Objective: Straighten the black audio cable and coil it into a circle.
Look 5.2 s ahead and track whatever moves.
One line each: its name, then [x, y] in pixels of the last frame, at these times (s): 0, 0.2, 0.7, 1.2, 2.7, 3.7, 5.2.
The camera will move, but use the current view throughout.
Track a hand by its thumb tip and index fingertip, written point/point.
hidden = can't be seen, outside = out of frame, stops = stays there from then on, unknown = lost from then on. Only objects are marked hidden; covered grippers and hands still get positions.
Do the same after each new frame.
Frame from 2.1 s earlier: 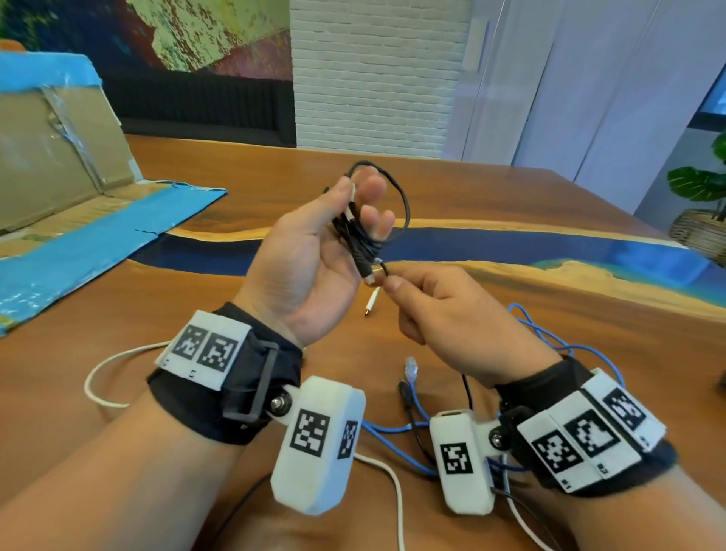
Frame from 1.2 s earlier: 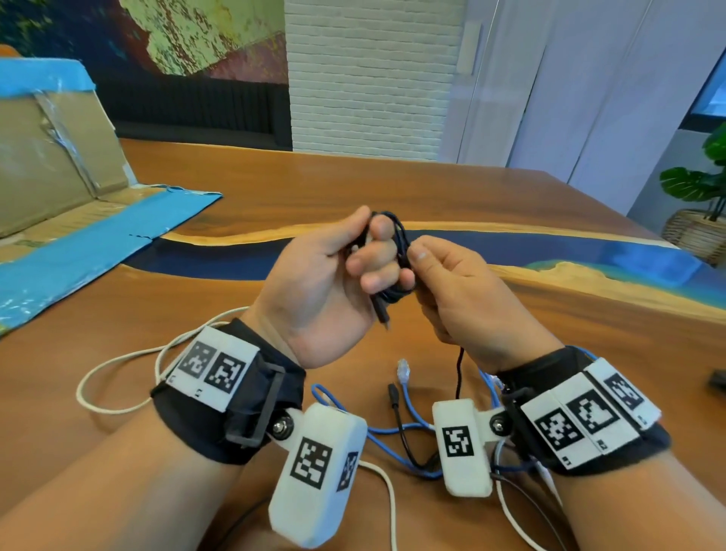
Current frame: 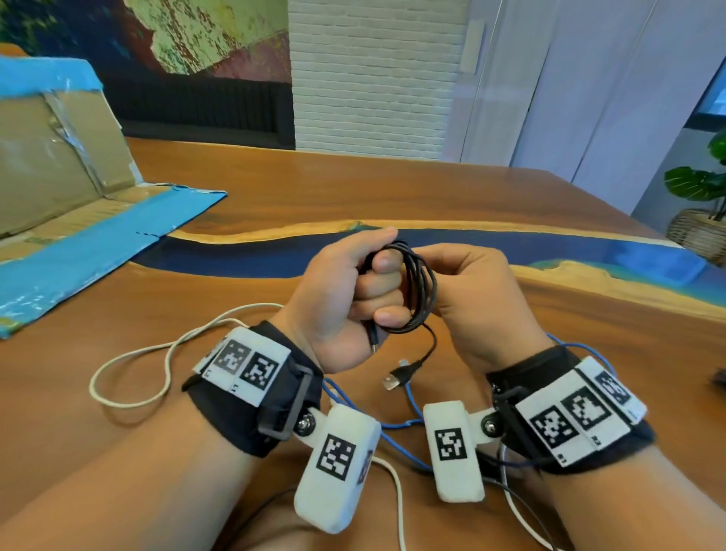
black cable: [415, 286] [396, 276] [385, 282] [401, 288] [379, 269] [390, 255] [380, 241]
left hand: [393, 228]/[382, 266] [378, 222]/[373, 259] [382, 228]/[380, 267] [390, 237]/[388, 278] [360, 219]/[365, 254] [364, 205]/[381, 245] [327, 196]/[349, 229]
right hand: [397, 277]/[393, 265] [408, 255]/[378, 263] [391, 276]/[397, 258] [393, 305]/[406, 230] [409, 266]/[397, 270] [400, 262]/[390, 268] [414, 251]/[409, 250]

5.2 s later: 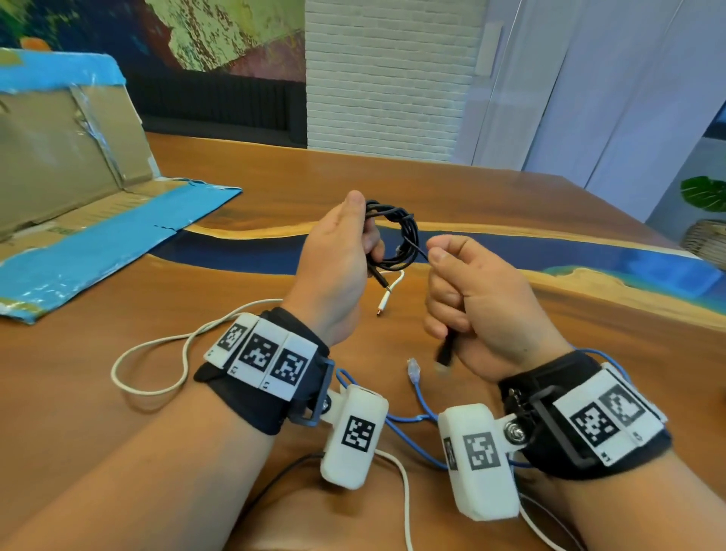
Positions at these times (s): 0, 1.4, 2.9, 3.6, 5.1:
black cable: [399, 241] [415, 246] [407, 262] [412, 259] [714, 257]
left hand: [349, 195]/[369, 228] [383, 201]/[392, 241] [374, 203]/[402, 252] [380, 215]/[419, 242] unknown
right hand: [432, 252]/[427, 251] [414, 279]/[399, 264] [411, 274]/[388, 272] [417, 270]/[415, 268] outside/[709, 230]

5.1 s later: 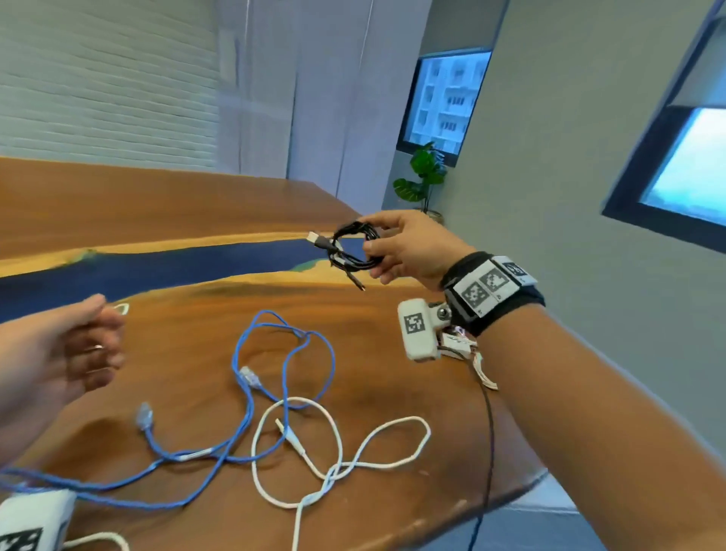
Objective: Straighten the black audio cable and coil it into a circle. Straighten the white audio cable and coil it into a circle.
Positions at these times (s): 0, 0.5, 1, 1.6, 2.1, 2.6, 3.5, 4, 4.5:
black cable: [352, 248] [446, 367] [439, 368] hidden hidden hidden hidden hidden hidden
white cable: [329, 471] [329, 471] [329, 471] [240, 400] [142, 256] [92, 328] [111, 317] [164, 307] [158, 336]
blue network cable: [240, 423] [240, 423] [240, 423] [209, 390] [34, 377] stops
right hand: [366, 250]/[356, 227] [457, 366]/[443, 343] [372, 336]/[377, 328] [255, 348]/[222, 354] [197, 180]/[163, 153] [108, 325]/[110, 319] [215, 258]/[219, 260] [185, 277]/[156, 295] [178, 281]/[166, 318]

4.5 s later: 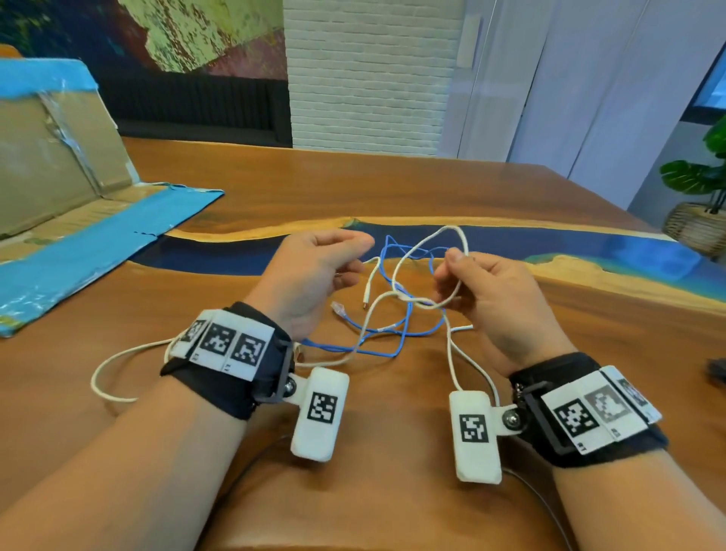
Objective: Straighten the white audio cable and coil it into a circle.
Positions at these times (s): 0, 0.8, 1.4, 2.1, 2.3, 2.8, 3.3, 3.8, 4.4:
white cable: [420, 298] [416, 284] [400, 267] [428, 274] [423, 262] [429, 203] [432, 239] [426, 272] [426, 220]
left hand: [369, 243]/[371, 244] [387, 262]/[391, 277] [356, 215]/[363, 225] [337, 204]/[343, 207] [370, 230]/[375, 228] [338, 202]/[342, 228] [406, 250]/[371, 288] [394, 248]/[393, 281] [356, 205]/[366, 237]
right hand: [447, 250]/[434, 283] [443, 265]/[432, 257] [425, 261]/[420, 240] [522, 226]/[507, 225] [438, 261]/[418, 256] [532, 240]/[525, 231] [481, 224]/[470, 252] [443, 260]/[443, 210] [503, 226]/[486, 240]

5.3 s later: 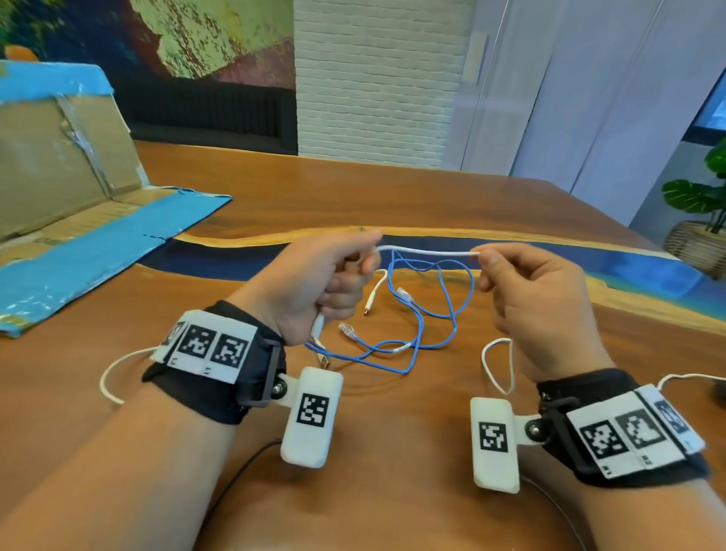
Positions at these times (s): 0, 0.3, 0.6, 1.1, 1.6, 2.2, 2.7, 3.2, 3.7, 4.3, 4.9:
white cable: [431, 253] [379, 282] [391, 321] [414, 277] [380, 275] [406, 294] [382, 272] [425, 295] [385, 284] [432, 301] [421, 290]
left hand: [381, 232]/[368, 270] [362, 227]/[387, 204] [399, 274]/[430, 266] [407, 268]/[432, 304] [387, 255]/[401, 221] [418, 272]/[410, 317] [386, 245]/[408, 233] [412, 251]/[433, 291] [393, 256]/[409, 247] [417, 251]/[409, 291] [401, 242]/[403, 282]
right hand: [486, 254]/[473, 255] [418, 328]/[387, 324] [404, 335]/[387, 346] [456, 266]/[451, 277] [388, 334]/[375, 344] [427, 284]/[431, 292] [390, 332]/[391, 364] [455, 273]/[440, 272] [406, 329]/[403, 355] [424, 294]/[422, 290] [428, 287]/[409, 286]

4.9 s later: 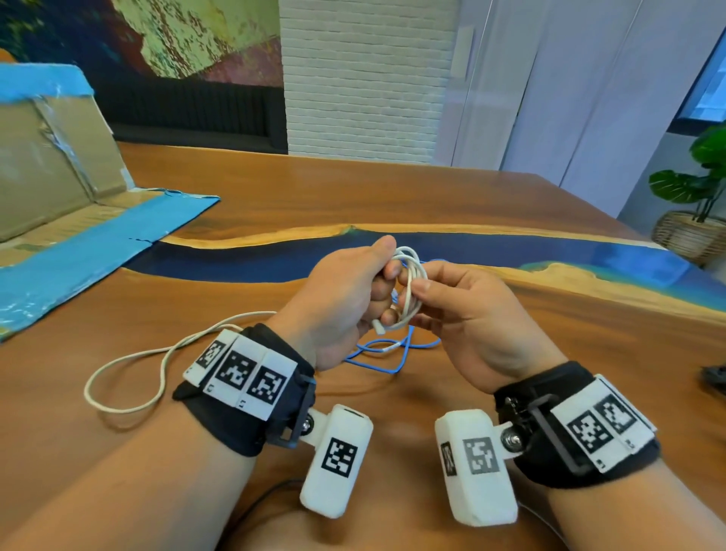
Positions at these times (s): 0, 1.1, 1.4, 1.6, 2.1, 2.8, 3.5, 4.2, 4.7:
white cable: [408, 286] [397, 280] [400, 280] [420, 282] [410, 276] [413, 272] [385, 279] [399, 267] [404, 254]
left hand: [388, 239]/[390, 279] [389, 251]/[390, 277] [381, 246]/[400, 266] [396, 245]/[422, 260] [391, 245]/[408, 262] [391, 247]/[402, 266] [372, 233]/[396, 251] [364, 220]/[396, 229] [378, 244]/[406, 229]
right hand: [415, 283]/[396, 282] [471, 265]/[445, 255] [471, 262]/[465, 250] [419, 294]/[414, 290] [403, 287]/[389, 295] [410, 290]/[402, 276] [421, 287]/[408, 287] [404, 281]/[398, 268] [421, 270]/[430, 260]

